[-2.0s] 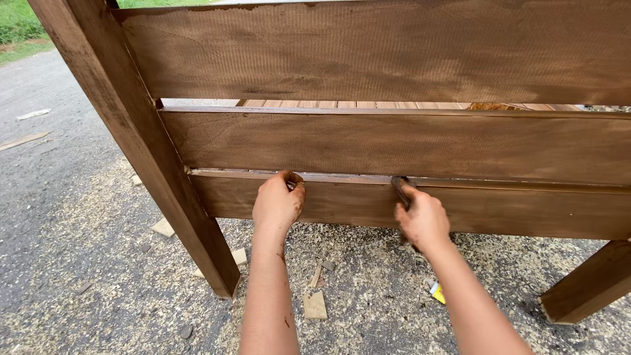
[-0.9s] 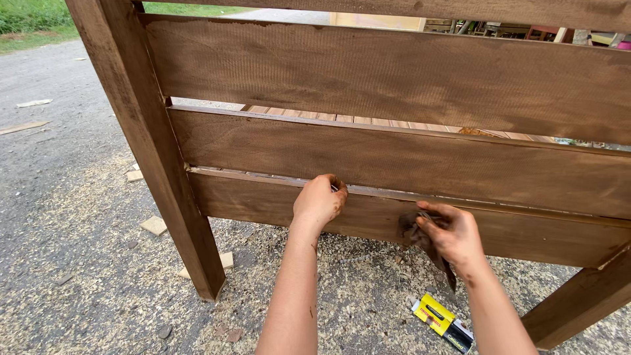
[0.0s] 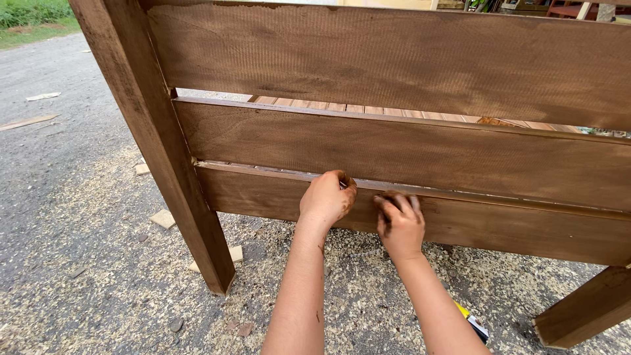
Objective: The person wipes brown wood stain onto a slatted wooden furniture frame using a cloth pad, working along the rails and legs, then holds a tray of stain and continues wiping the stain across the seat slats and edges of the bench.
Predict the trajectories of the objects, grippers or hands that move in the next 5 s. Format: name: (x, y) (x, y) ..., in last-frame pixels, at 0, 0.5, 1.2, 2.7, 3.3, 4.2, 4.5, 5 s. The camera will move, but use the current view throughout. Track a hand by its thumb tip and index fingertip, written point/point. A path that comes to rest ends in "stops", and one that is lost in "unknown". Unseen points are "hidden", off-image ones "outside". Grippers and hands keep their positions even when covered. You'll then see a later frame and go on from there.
brown stain-soaked cloth rag: (388, 210) (443, 194) (356, 198) (213, 176) (211, 181) (203, 184) stops
left hand: (350, 190)/(351, 189) (356, 192)/(356, 190) (346, 182)/(339, 161) (157, 195)/(157, 189) (191, 190)/(193, 184) (140, 196)/(140, 189) (151, 201)/(150, 195) (149, 200)/(149, 193)
right hand: (385, 211)/(380, 200) (447, 179)/(460, 183) (349, 189)/(349, 189) (212, 187)/(218, 164) (204, 182)/(210, 161) (192, 189)/(214, 167) (195, 190)/(216, 169) (193, 189)/(219, 166)

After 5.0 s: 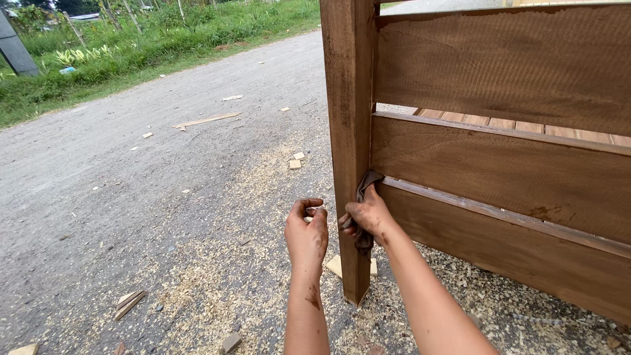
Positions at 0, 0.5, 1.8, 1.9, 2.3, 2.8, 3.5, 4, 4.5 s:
brown stain-soaked cloth rag: (364, 202) (386, 213) (386, 219) (384, 198) (358, 152) (369, 151) (399, 210) (490, 235) outside
left hand: (321, 213)/(321, 205) (325, 212)/(324, 204) (348, 210)/(347, 204) (347, 208)/(347, 201) (332, 213)/(332, 206) (333, 218)/(333, 212) (338, 218)/(338, 211) (455, 198)/(448, 207) (608, 326)/(599, 307)
right hand: (352, 205)/(377, 184) (386, 205)/(383, 200) (368, 184)/(366, 188) (380, 168)/(370, 169) (350, 137)/(357, 122) (361, 145)/(370, 125) (389, 185)/(381, 186) (493, 244)/(497, 230) outside

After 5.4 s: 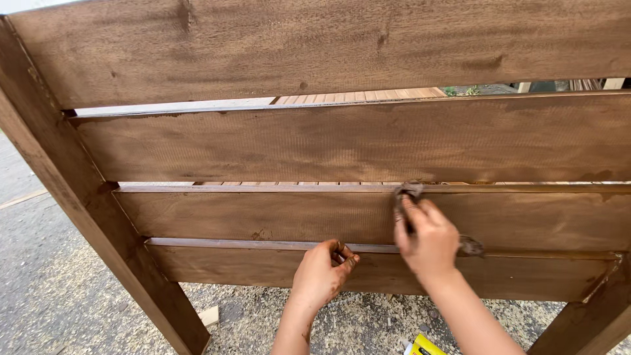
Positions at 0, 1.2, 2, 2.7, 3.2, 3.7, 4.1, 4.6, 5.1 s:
brown stain-soaked cloth rag: (410, 205) (312, 255) (314, 250) (266, 245) (227, 245) (380, 265) (524, 284) (608, 282) (616, 283)
left hand: (358, 258)/(348, 261) (247, 251)/(244, 255) (210, 248)/(206, 249) (201, 254)/(201, 255) (202, 251)/(202, 252) (366, 262)/(359, 253) (440, 299)/(435, 274) (460, 312)/(458, 279) (449, 312)/(445, 278)
right hand: (399, 215)/(406, 200) (303, 269)/(311, 250) (313, 270)/(314, 246) (261, 258)/(268, 242) (224, 270)/(223, 242) (388, 284)/(377, 253) (527, 300)/(520, 266) (602, 297)/(615, 275) (623, 298)/(622, 279)

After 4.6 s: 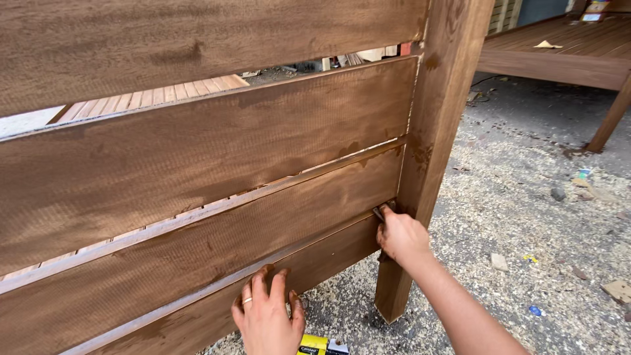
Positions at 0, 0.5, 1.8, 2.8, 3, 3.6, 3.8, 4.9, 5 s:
brown stain-soaked cloth rag: (383, 215) (387, 213) (420, 86) (396, 132) (400, 125) (408, 124) (402, 149) (389, 213) (390, 218)
left hand: (292, 297)/(283, 266) (285, 301)/(274, 270) (350, 254)/(347, 213) (319, 278)/(318, 242) (322, 274)/(321, 238) (324, 283)/(323, 247) (328, 288)/(327, 251) (332, 289)/(331, 260) (331, 289)/(329, 261)
right hand: (382, 228)/(385, 208) (392, 223)/(390, 209) (410, 93)/(427, 50) (407, 88)/(434, 37) (408, 85)/(430, 44) (409, 146)/(418, 117) (404, 167)/(411, 144) (387, 223)/(388, 216) (376, 233)/(377, 225)

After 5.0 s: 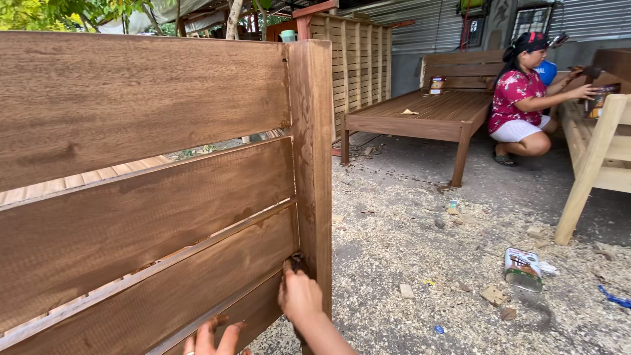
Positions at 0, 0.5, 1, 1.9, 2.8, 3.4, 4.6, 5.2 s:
brown stain-soaked cloth rag: (296, 266) (290, 270) (271, 305) outside (293, 264) (244, 318) outside (188, 332)
left hand: (246, 352)/(242, 322) (240, 353)/(238, 322) outside/(237, 323) outside outside outside/(161, 346) (127, 343)/(124, 348) outside/(178, 328)
right hand: (284, 283)/(285, 275) (280, 286)/(276, 272) (278, 293)/(269, 274) outside (284, 282)/(282, 257) (222, 319)/(248, 278) outside (199, 300)/(188, 317)

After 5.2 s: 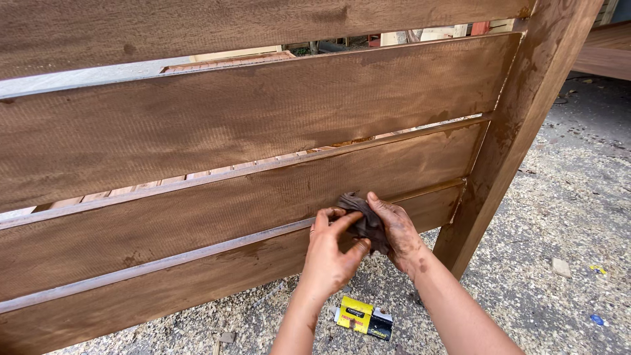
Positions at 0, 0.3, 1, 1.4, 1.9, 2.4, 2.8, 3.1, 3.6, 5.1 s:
brown stain-soaked cloth rag: (363, 221) (360, 219) (358, 227) (402, 220) (332, 227) (312, 235) (447, 200) (334, 239) (401, 225) (90, 261)
left hand: (368, 242)/(359, 214) (340, 227)/(341, 211) (350, 227)/(333, 213) (325, 233)/(318, 231) (261, 228)/(257, 228) (257, 231)/(251, 228) (270, 232)/(266, 229) (272, 230)/(266, 227) (280, 238)/(275, 235) outside
right hand: (373, 199)/(359, 210) (368, 206)/(358, 202) (363, 207)/(350, 209) (399, 201)/(408, 203) (323, 223)/(330, 215) (321, 251)/(306, 233) (447, 200)/(445, 192) (340, 250)/(330, 232) (400, 224)/(403, 218) (101, 277)/(84, 265)

